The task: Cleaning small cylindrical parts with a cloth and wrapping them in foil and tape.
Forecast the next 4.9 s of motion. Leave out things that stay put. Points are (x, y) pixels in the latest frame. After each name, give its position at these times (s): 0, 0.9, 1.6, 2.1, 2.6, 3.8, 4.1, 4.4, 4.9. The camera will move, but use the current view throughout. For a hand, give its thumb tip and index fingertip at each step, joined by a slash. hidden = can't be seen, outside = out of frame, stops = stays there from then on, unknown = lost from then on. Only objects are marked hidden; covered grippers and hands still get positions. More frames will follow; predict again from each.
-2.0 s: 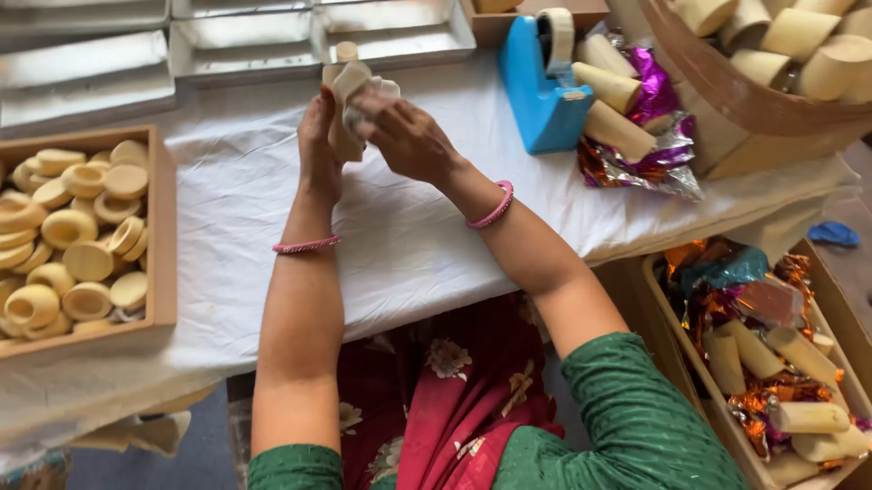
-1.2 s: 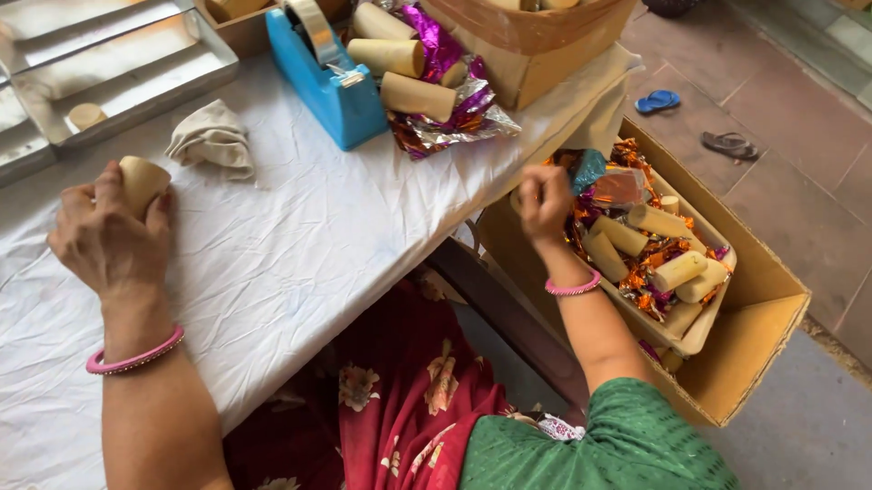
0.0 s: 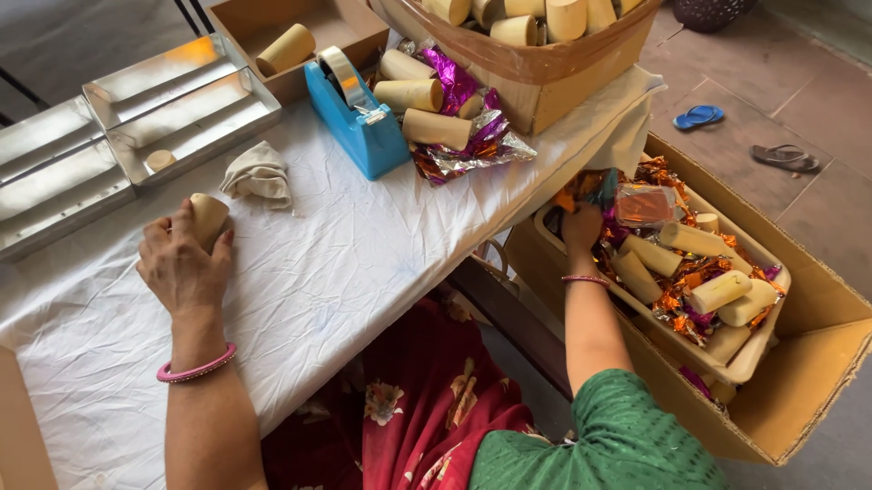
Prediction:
small wooden cylinder: (206, 219) (167, 221) (92, 218) (229, 262) (219, 228) (210, 244) (218, 243) (215, 249) hidden
crumpled white cleaning cloth: (258, 176) (258, 176) (232, 193) (125, 275) stops
orange and silver foil sheet: (570, 195) (283, 238) (192, 329) (192, 329) (222, 295) (244, 268) (233, 284) (230, 274) (208, 251)
left hand: (229, 237)/(186, 204) (194, 233)/(138, 218) (112, 221)/(72, 210) (236, 285)/(226, 234) (242, 310)/(176, 230) (231, 286)/(173, 237) (219, 274)/(191, 242) (214, 284)/(186, 251) (195, 240)/(194, 256)
right hand: (560, 209)/(583, 196) (353, 245)/(324, 225) (219, 184)/(221, 144) (217, 241)/(191, 205) (253, 242)/(219, 209) (238, 244)/(206, 228) (252, 302)/(243, 282) (266, 296)/(253, 291) (222, 248)/(201, 245)

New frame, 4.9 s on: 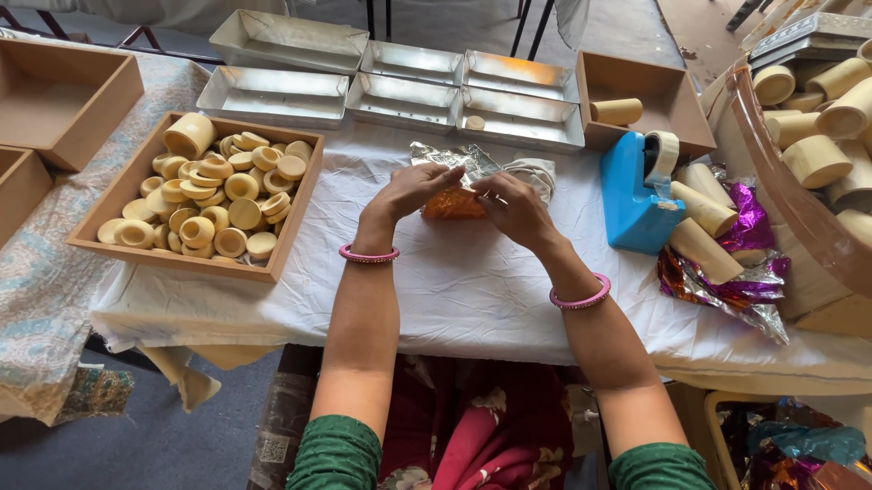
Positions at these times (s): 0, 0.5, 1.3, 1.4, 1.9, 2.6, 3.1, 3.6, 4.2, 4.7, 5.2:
crumpled white cleaning cloth: (534, 176) (534, 176) (534, 176) (534, 176) (534, 176) (534, 176) (561, 165) (583, 183) stops
orange and silver foil sheet: (455, 195) (470, 193) (468, 197) (468, 196) (467, 197) (472, 199) (484, 208) (467, 209) (472, 217) (473, 212) (476, 211)
left hand: (463, 182)/(447, 192) (463, 193)/(456, 186) (466, 188)/(459, 181) (468, 187)/(460, 184) (464, 167)/(456, 163) (460, 222)/(466, 191) (468, 221)/(472, 196) (460, 203)/(455, 194) (467, 194)/(452, 206) (475, 191)/(462, 205) (467, 221)/(471, 194)
right hand: (480, 199)/(473, 188) (485, 198)/(490, 174) (475, 219)/(476, 196) (475, 217)/(477, 194) (475, 218)/(479, 194) (474, 217)/(478, 195) (495, 188)/(515, 158) (479, 216)/(480, 200) (484, 201)/(484, 207) (483, 223)/(484, 200) (483, 203)/(489, 200)

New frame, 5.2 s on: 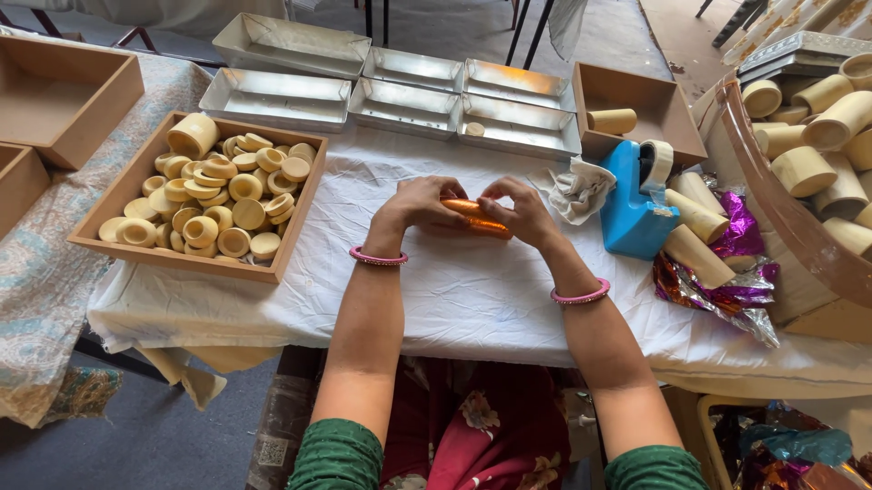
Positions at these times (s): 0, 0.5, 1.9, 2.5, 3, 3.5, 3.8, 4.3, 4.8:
orange and silver foil sheet: (471, 215) (475, 198) (488, 195) (492, 194) stops
left hand: (463, 224)/(466, 199) (472, 185)/(467, 178) (474, 202)/(473, 187) (475, 198)/(475, 183) stops
right hand: (478, 207)/(484, 204) (474, 218)/(479, 178) (592, 155)/(593, 152) (662, 193)/(663, 209) (669, 194)/(668, 194) (672, 188)/(676, 185) (665, 197)/(684, 189) (665, 202)/(684, 197) (663, 214)/(675, 215)

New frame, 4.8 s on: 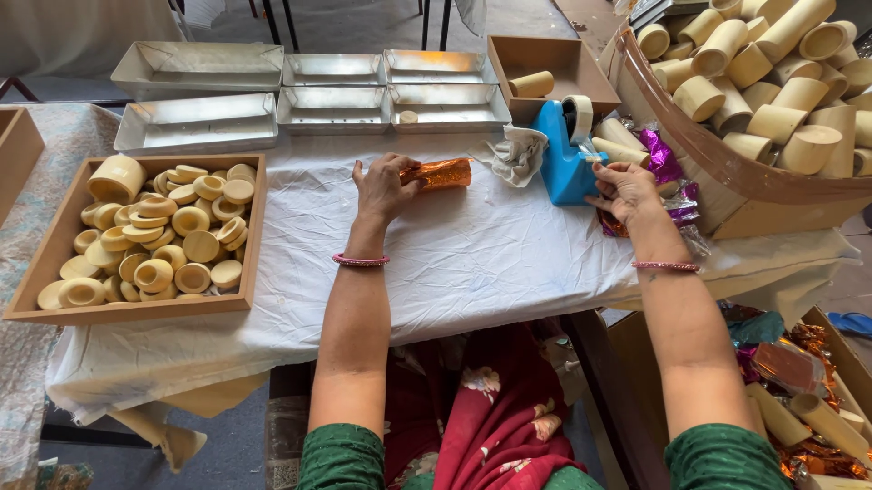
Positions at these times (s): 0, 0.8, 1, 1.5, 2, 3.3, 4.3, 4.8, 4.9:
orange and silver foil sheet: (437, 174) (437, 176) (438, 175) (437, 174) (436, 174) (434, 178) (416, 173) stops
left hand: (419, 182)/(419, 169) (420, 182)/(422, 169) (420, 182)/(421, 170) (421, 181)/(422, 169) (420, 180)/(421, 166) (414, 183)/(414, 171) (415, 173)/(411, 157) (412, 166)/(407, 167) (411, 165)/(406, 165)
right hand: (597, 165)/(608, 164) (626, 125)/(615, 142) (613, 133)/(600, 148) (605, 142)/(598, 163) (594, 156)/(600, 167) (464, 163)/(479, 114) (432, 179)/(419, 170) (427, 177)/(417, 164) (425, 173)/(429, 135)

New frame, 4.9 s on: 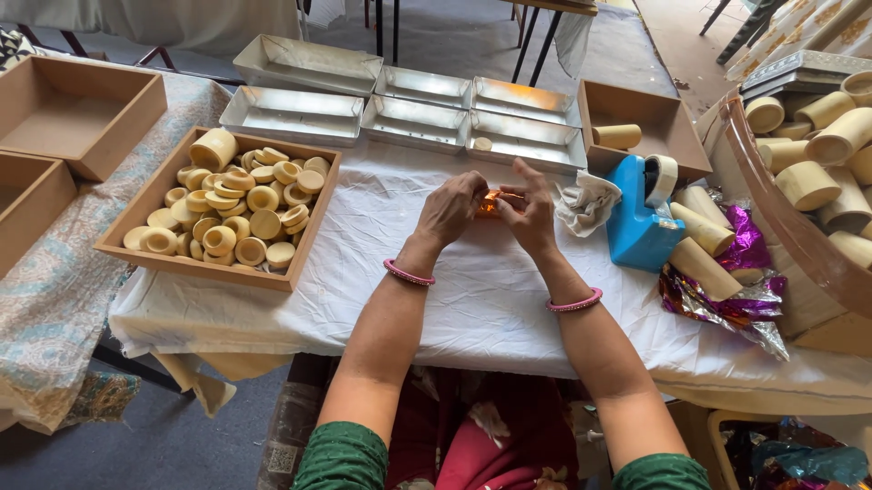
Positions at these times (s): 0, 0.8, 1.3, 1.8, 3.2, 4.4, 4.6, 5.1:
left hand: (485, 191)/(480, 190) (489, 195)/(487, 193) (478, 185)/(478, 188) (487, 206)/(488, 180) (490, 208)/(492, 176) (493, 200)/(462, 138) (489, 191)/(466, 142) (488, 191)/(464, 149)
right hand: (496, 201)/(507, 166) (496, 201)/(497, 192) (495, 210)/(499, 208) (496, 211)/(502, 191) (494, 216)/(495, 206) (510, 189)/(519, 169) (511, 189)/(520, 171) (516, 187)/(523, 178)

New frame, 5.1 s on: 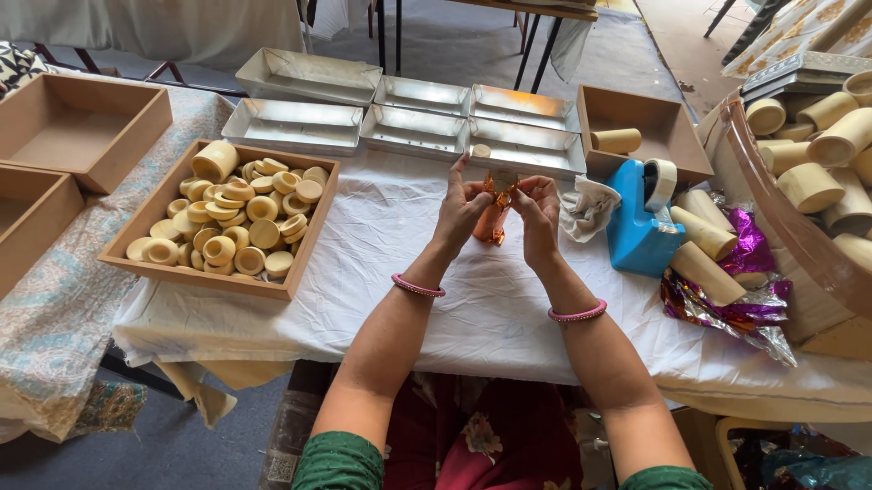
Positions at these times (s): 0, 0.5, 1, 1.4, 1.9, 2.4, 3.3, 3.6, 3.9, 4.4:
small wooden cylinder: hidden hidden (496, 170) hidden hidden hidden (486, 181) (482, 181) (482, 182) (487, 188)
orange and silver foil sheet: (493, 214) (495, 211) (493, 205) (444, 180) (471, 191) (479, 193) (476, 199) (473, 198) (473, 200) (479, 207)
left hand: (490, 196)/(465, 154) (499, 193)/(462, 148) (507, 210)/(468, 154) (436, 162)/(443, 155) (473, 175)/(475, 171) (482, 178)/(483, 173) (495, 218)/(487, 189) (490, 218)/(485, 190) (489, 224)/(482, 193) (500, 231)/(474, 149)
right hand: (517, 191)/(524, 182) (505, 199)/(510, 196) (533, 181)/(521, 178) (476, 226)/(493, 186) (487, 218)/(490, 200) (484, 216)/(495, 204) (482, 211)/(509, 171) (478, 216)/(507, 173) (477, 216)/(504, 174) (475, 222)/(515, 170)

